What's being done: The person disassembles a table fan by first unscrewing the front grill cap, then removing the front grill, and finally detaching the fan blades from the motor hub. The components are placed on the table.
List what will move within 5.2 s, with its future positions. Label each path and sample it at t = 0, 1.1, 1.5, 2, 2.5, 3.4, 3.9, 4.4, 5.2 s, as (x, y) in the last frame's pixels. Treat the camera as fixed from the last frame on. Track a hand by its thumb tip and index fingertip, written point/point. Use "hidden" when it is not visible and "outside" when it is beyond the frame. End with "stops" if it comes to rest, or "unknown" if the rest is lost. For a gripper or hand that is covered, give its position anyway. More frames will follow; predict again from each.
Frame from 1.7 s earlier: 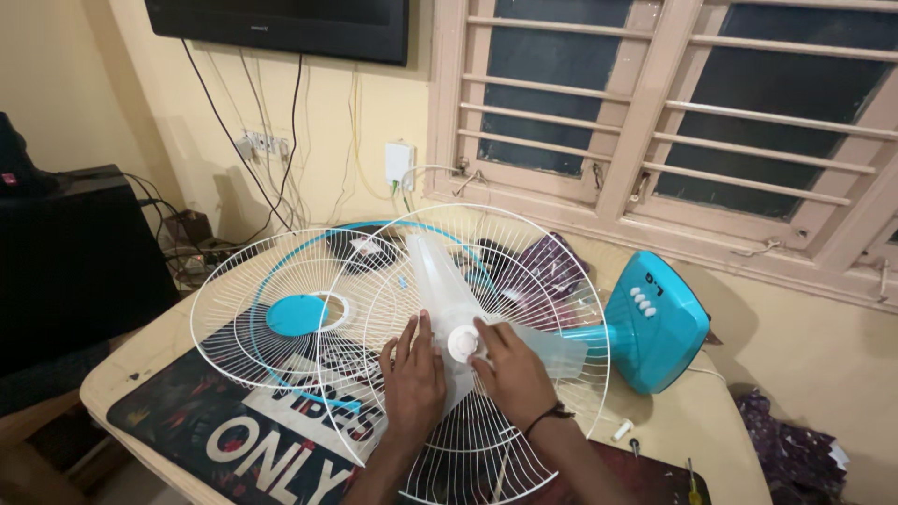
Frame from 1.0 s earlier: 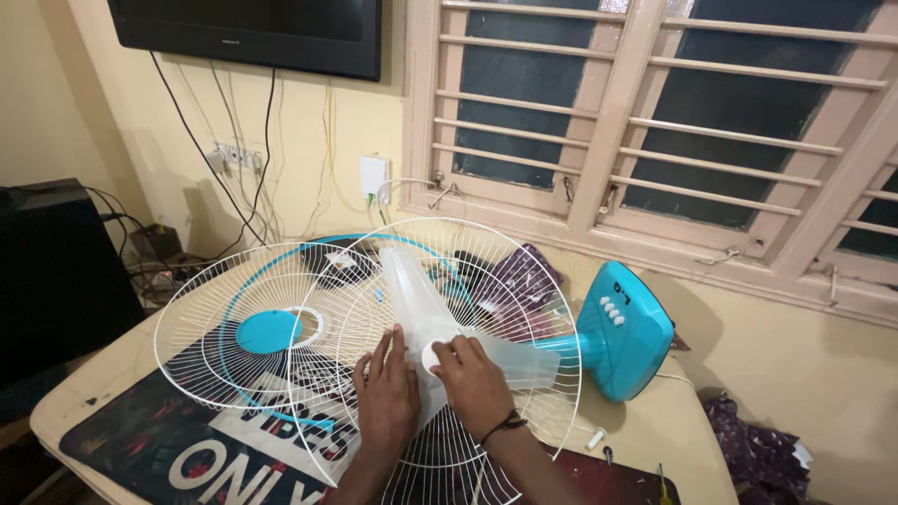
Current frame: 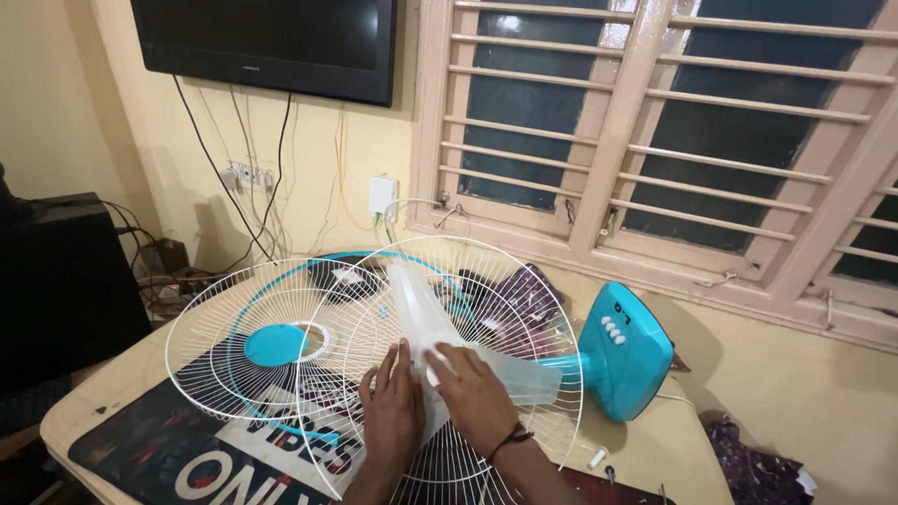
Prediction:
right hand: (438, 389)/(429, 354) (446, 386)/(458, 355) (458, 399)/(431, 377) (450, 388)/(436, 363) (430, 379)/(447, 365) (445, 389)/(435, 368) (432, 375)/(451, 365) (456, 390)/(425, 359) (437, 384)/(440, 367)

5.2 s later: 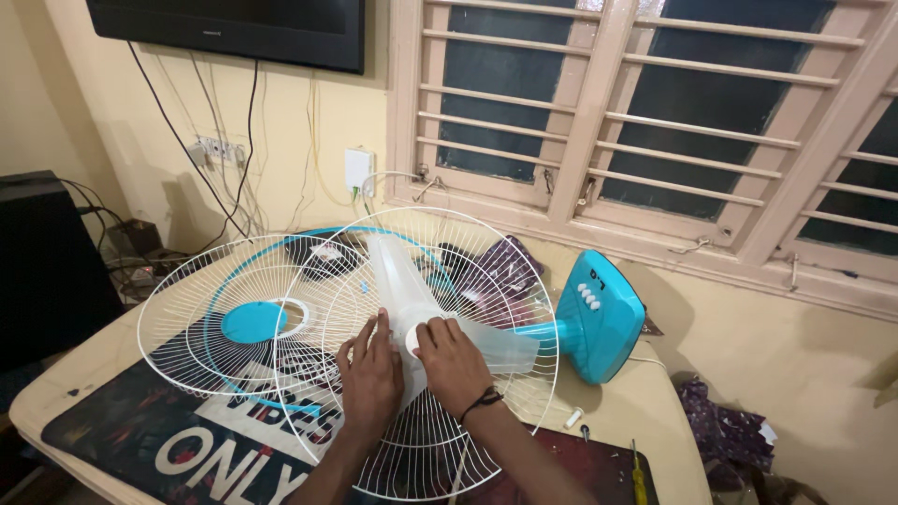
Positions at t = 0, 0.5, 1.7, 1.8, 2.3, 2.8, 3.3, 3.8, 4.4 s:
right hand: (416, 352)/(419, 335) (424, 356)/(428, 330) (435, 364)/(412, 340) (432, 360)/(412, 340) (411, 351)/(423, 337) (418, 357)/(433, 336) (443, 362)/(414, 341) (444, 358)/(426, 328) (426, 364)/(399, 341)

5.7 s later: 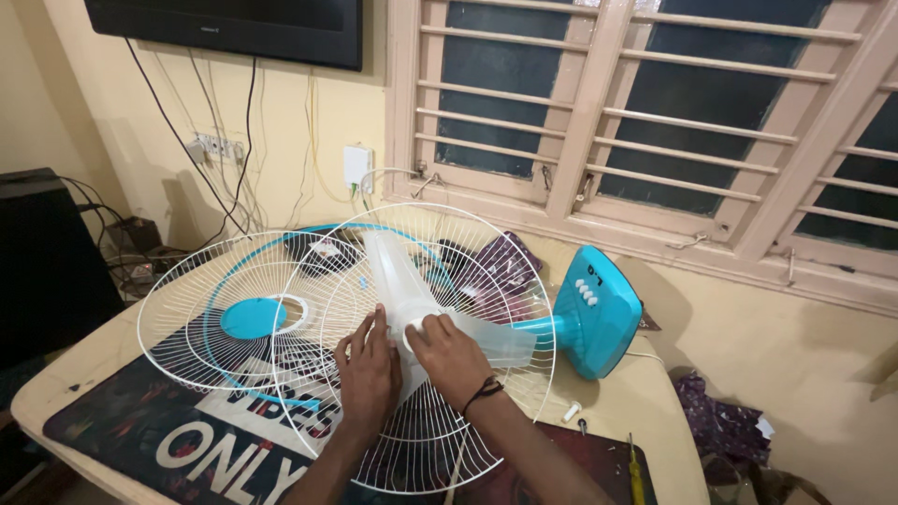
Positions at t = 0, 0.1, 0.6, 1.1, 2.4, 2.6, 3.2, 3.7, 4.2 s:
left hand: (393, 344)/(379, 312) (393, 344)/(379, 311) (392, 344)/(379, 312) (392, 345)/(377, 311) (384, 365)/(371, 325) (388, 362)/(381, 329) (433, 352)/(418, 325) (426, 349)/(423, 318) (414, 362)/(366, 315)
right hand: (427, 352)/(411, 328) (416, 348)/(416, 328) (412, 350)/(426, 335) (430, 363)/(405, 343) (419, 346)/(415, 324) (420, 348)/(417, 324) (470, 342)/(463, 314) (463, 352)/(457, 327) (436, 356)/(407, 329)

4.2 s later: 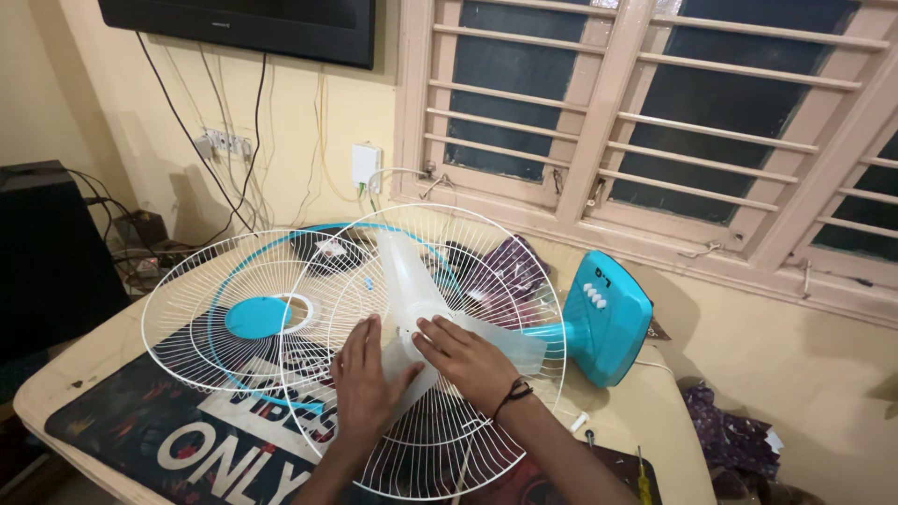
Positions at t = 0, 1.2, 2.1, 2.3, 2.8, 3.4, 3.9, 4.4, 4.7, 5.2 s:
white round screw cap: (429, 335) (429, 338) (429, 339) (429, 340) (429, 339) (481, 350) (487, 351) (476, 360) (510, 375) (597, 405)
left hand: (421, 368)/(373, 318) (418, 373)/(390, 336) (415, 372)/(388, 336) (417, 373)/(388, 338) (415, 373)/(387, 336) (414, 369)/(388, 331) (455, 361)/(453, 341) (467, 359)/(467, 356) (498, 373)/(497, 373) (509, 373)/(507, 366)
right hand: (445, 362)/(415, 334) (442, 356)/(446, 320) (442, 372)/(419, 345) (436, 361)/(420, 343) (424, 342)/(441, 338) (485, 353)/(493, 324) (482, 370)/(493, 354) (493, 388)/(498, 356) (517, 405)/(519, 381) (598, 426)/(605, 415)

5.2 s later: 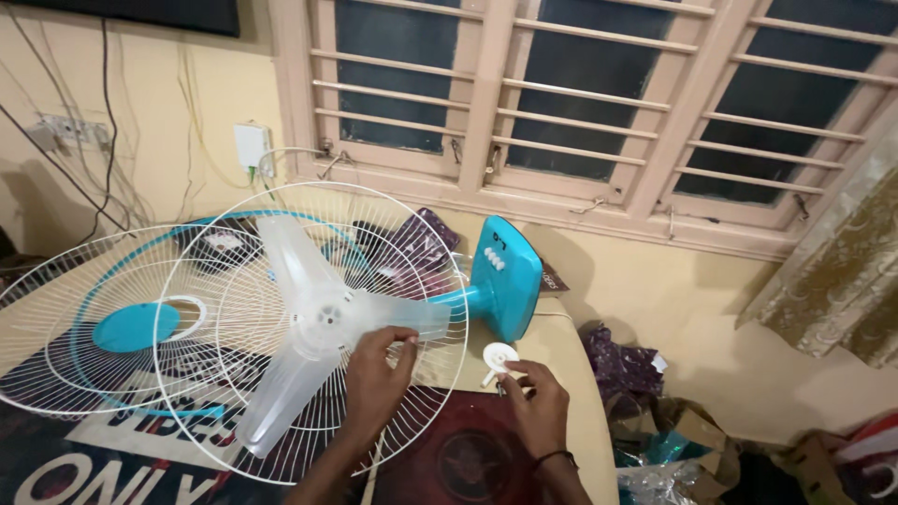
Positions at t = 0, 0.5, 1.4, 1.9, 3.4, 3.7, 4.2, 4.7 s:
white round screw cap: (501, 358) (507, 397) (495, 405) (481, 387) (490, 402) stops
left hand: (413, 342)/(412, 335) (401, 364)/(398, 341) (398, 378)/(398, 349) (391, 375)/(389, 353) (322, 329)/(304, 316) (330, 327)/(305, 316) (334, 329)/(311, 318) (334, 330)/(312, 318)
right hand: (502, 376)/(508, 366) (509, 411)/(515, 405) (506, 417)/(505, 411) (471, 378)/(471, 373) (379, 331)/(380, 297) (383, 338)/(384, 319) (382, 339)/(387, 332) (385, 340)/(387, 334)

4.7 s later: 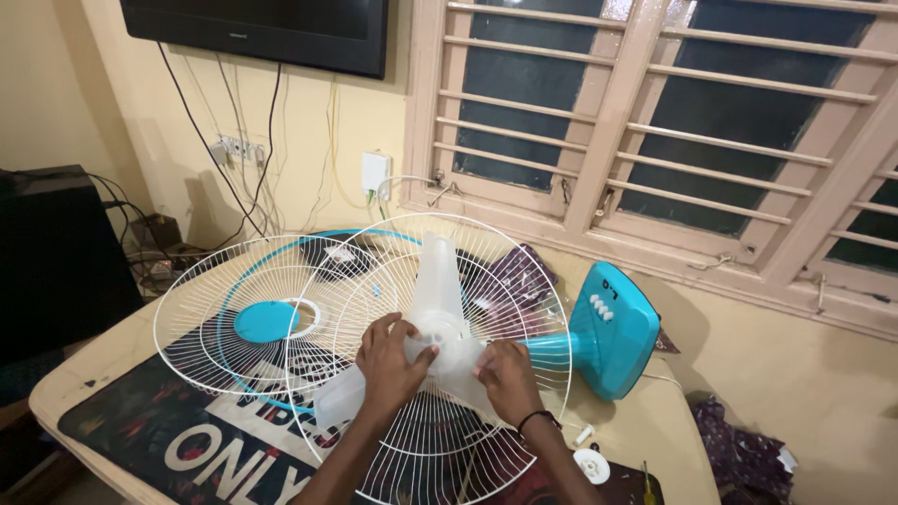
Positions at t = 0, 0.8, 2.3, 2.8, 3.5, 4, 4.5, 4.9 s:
translucent three-blade fan propeller: (436, 342) (436, 339) (434, 350) (436, 341) (353, 336) (193, 291) (229, 303) (260, 322)
left hand: (434, 354)/(415, 338) (435, 352)/(410, 336) (442, 392)/(403, 321) (369, 350)/(337, 319) (256, 382)/(265, 388) (150, 394)/(171, 393) (181, 388)/(201, 385) (205, 383)/(223, 381)
right hand: (480, 372)/(483, 366) (477, 370)/(484, 364) (492, 377)/(495, 377) (496, 377)/(494, 380) (422, 355)/(430, 343) (385, 343)/(400, 315) (382, 361)/(386, 337) (380, 353)/(386, 334)

